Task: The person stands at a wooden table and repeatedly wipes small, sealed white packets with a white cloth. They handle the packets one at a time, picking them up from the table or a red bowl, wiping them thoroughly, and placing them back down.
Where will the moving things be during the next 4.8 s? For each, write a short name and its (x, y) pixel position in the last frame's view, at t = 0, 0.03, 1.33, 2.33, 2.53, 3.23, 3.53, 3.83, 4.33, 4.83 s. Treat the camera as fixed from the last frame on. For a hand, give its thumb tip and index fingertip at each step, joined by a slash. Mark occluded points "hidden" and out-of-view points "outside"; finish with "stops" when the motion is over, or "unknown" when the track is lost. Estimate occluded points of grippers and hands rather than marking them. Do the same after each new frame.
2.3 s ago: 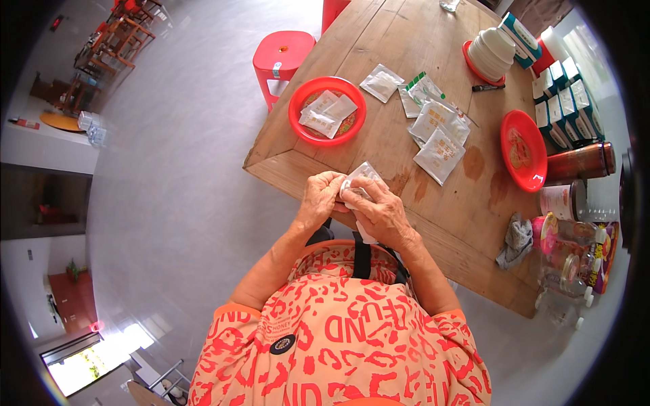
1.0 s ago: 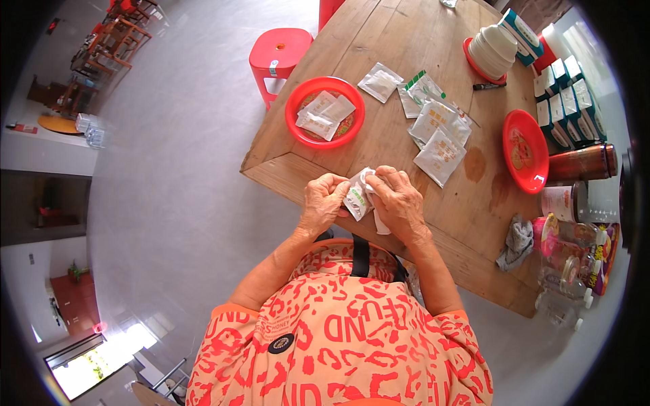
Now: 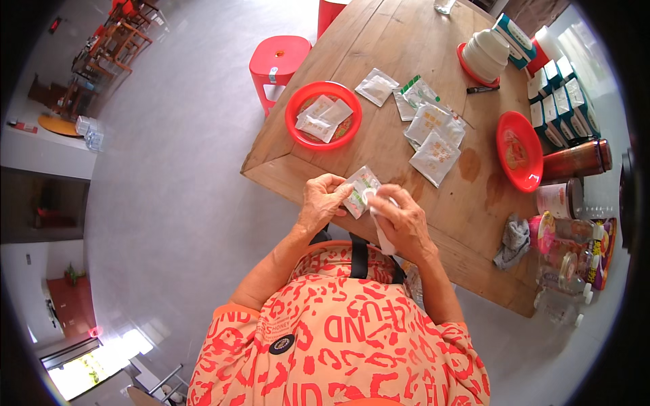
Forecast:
white wiping cloth: (380, 220) (379, 216) (389, 198) (394, 196) (396, 193) (425, 183) (380, 197) (385, 180) (376, 203) (379, 173)
small white packet with green print: (360, 191) (359, 191) (334, 131) (327, 119) stops
large white packet with orange lettering: (428, 125) (428, 125) (428, 125) (428, 125) (430, 123) (384, 182) (379, 184) (374, 187) stops
left hand: (352, 185)/(350, 184) (352, 185)/(350, 184) (319, 129)/(319, 126) (406, 141)/(398, 125) (413, 140)/(405, 125) (363, 177)/(360, 171) (363, 179)/(359, 173) (363, 180)/(360, 176) stops
right hand: (376, 213)/(370, 198) (377, 208)/(371, 192) (390, 194)/(392, 180) (395, 192)/(403, 176) (397, 189)/(406, 172) (428, 180)/(441, 165) (379, 196)/(385, 181) (385, 182)/(391, 167) (376, 199)/(375, 182) (384, 174)/(384, 162)

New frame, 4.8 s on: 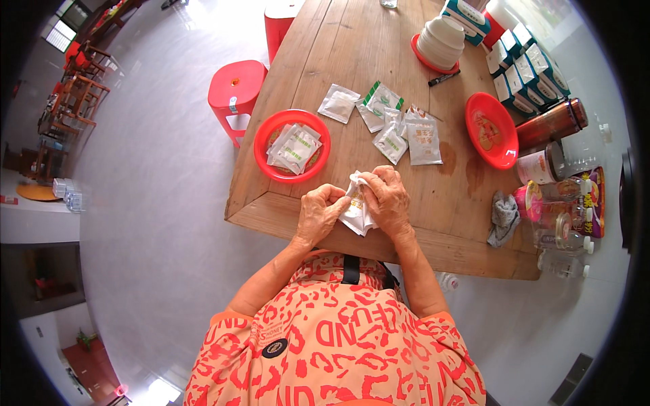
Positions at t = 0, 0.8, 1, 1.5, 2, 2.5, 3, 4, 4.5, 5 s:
white wiping cloth: (359, 188) (384, 186) (371, 192) (384, 186) (364, 188) (368, 218) (363, 188) (375, 227) (365, 206) (378, 223)
large white packet with orange lettering: (356, 207) (352, 188) (351, 187) (353, 188) (348, 188) (352, 189) (346, 187) (354, 202) (349, 198) (355, 205)
left hand: (349, 197)/(344, 195) (346, 214)/(353, 199) (347, 213)/(353, 199) (348, 216)/(354, 199) (348, 217)/(354, 199) (348, 216)/(352, 204) (346, 216)/(348, 201) (362, 239)/(367, 219) (361, 240)/(365, 222) (362, 239)/(364, 217)
right hand: (364, 188)/(362, 177) (384, 176)/(383, 163) (372, 183)/(371, 166) (385, 178)/(384, 161) (365, 182)/(366, 165) (367, 214)/(361, 201) (364, 181)/(358, 167) (375, 223)/(373, 210) (361, 194)/(355, 183) (376, 220)/(372, 207)

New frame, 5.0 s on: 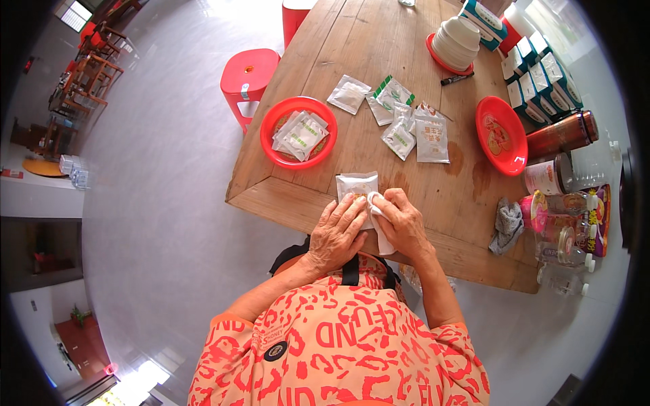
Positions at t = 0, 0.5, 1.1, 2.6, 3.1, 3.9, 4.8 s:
white wiping cloth: (379, 218) (372, 179) (376, 182) (399, 190) (417, 188) (376, 191) (348, 192)
left hand: (362, 233)/(365, 211) (359, 229)/(363, 213) (359, 228)/(364, 214) (355, 227)/(362, 214) (357, 226)/(362, 214) (358, 228)/(359, 217) (354, 235)/(360, 228)
right hand: (377, 215)/(374, 201) (376, 185)/(373, 171) (376, 171)/(375, 156) (405, 190)/(424, 163) (406, 192)/(416, 175) (366, 200)/(366, 184) (350, 198)/(344, 189)

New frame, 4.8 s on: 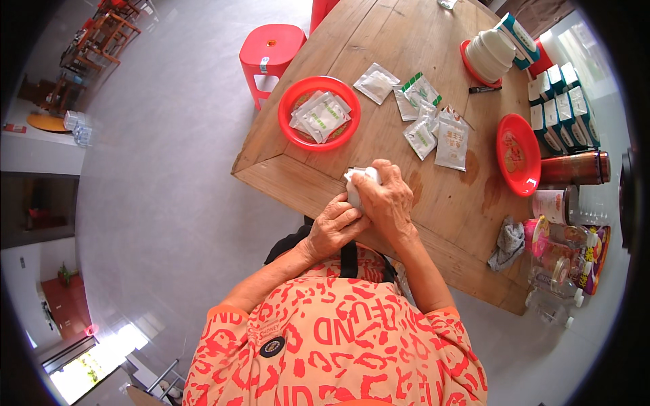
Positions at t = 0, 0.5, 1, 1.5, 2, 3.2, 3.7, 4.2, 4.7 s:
white wiping cloth: (361, 183) (376, 203) (393, 164) (410, 174) (388, 181) (365, 174) (375, 167) (351, 193) (366, 190)
left hand: (360, 227)/(367, 221) (362, 228)/(368, 221) (363, 225)/(364, 223) (366, 217)/(360, 216) (336, 180)/(338, 181) (347, 187)/(349, 178) (341, 177)/(353, 172) (328, 170)/(350, 171) (334, 176)/(349, 173)
right hand: (361, 188)/(357, 178) (373, 212)/(368, 203) (387, 171)/(387, 163) (411, 180)/(414, 168) (378, 189)/(379, 173) (364, 179)/(363, 172) (372, 175)/(372, 162) (351, 206)/(346, 193) (358, 199)/(357, 182)

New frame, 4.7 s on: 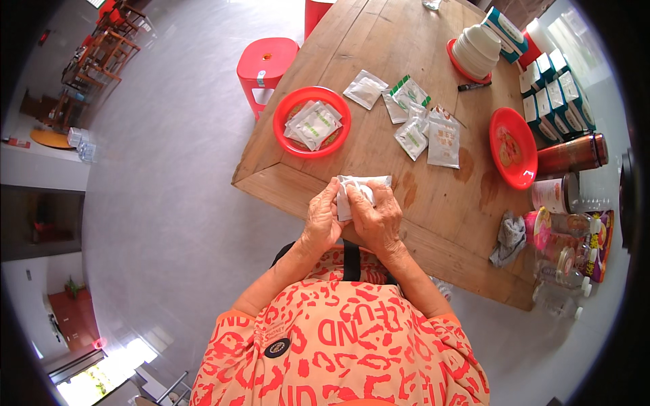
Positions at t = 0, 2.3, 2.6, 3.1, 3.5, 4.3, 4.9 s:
white wiping cloth: (361, 193) (383, 181) (399, 190) (403, 202) (364, 228) (366, 174) (371, 156)
large white packet with orange lettering: (363, 195) (362, 198) (368, 200) (380, 179) (359, 183) (361, 174) (363, 177)
left hand: (330, 181)/(345, 178) (347, 187)/(351, 178) (345, 191)/(350, 180) (344, 173)/(345, 161) (344, 171)/(368, 164) (341, 156)/(367, 152) (345, 143)/(381, 143)
right hand: (354, 202)/(351, 186) (377, 184)/(376, 178) (395, 187)/(396, 172) (399, 197)/(402, 190) (364, 227)/(367, 213) (362, 182)/(358, 173) (365, 156)/(368, 145)

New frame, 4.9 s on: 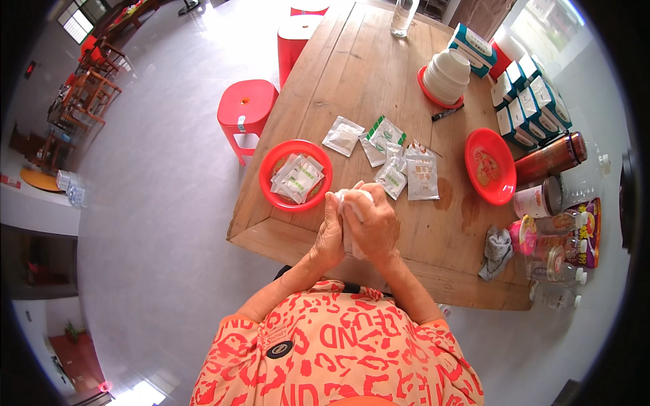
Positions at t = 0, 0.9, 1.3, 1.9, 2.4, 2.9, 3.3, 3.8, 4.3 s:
white wiping cloth: (354, 203) (375, 238) (359, 211) (359, 233) (367, 219) (351, 219) (371, 221) (381, 226) (365, 207)
large white packet with orange lettering: (349, 221) (354, 208) (350, 214) (346, 223) (346, 230) (342, 228) (340, 227) (342, 218) (347, 220)
left hand: (329, 193)/(362, 186) (346, 194)/(360, 188) (344, 203)/(355, 193) (334, 216)/(352, 211) (333, 217)/(353, 211) (326, 216)/(352, 209) (333, 218)/(342, 205) (329, 208)/(341, 199) (323, 203)/(348, 197)
right hand: (349, 203)/(350, 193) (375, 219)/(375, 201) (365, 229)/(371, 196) (348, 251)/(350, 233) (353, 228)/(353, 214) (341, 228)/(341, 218) (357, 223)/(358, 211) (363, 233)/(366, 220) (360, 216)/(361, 203)

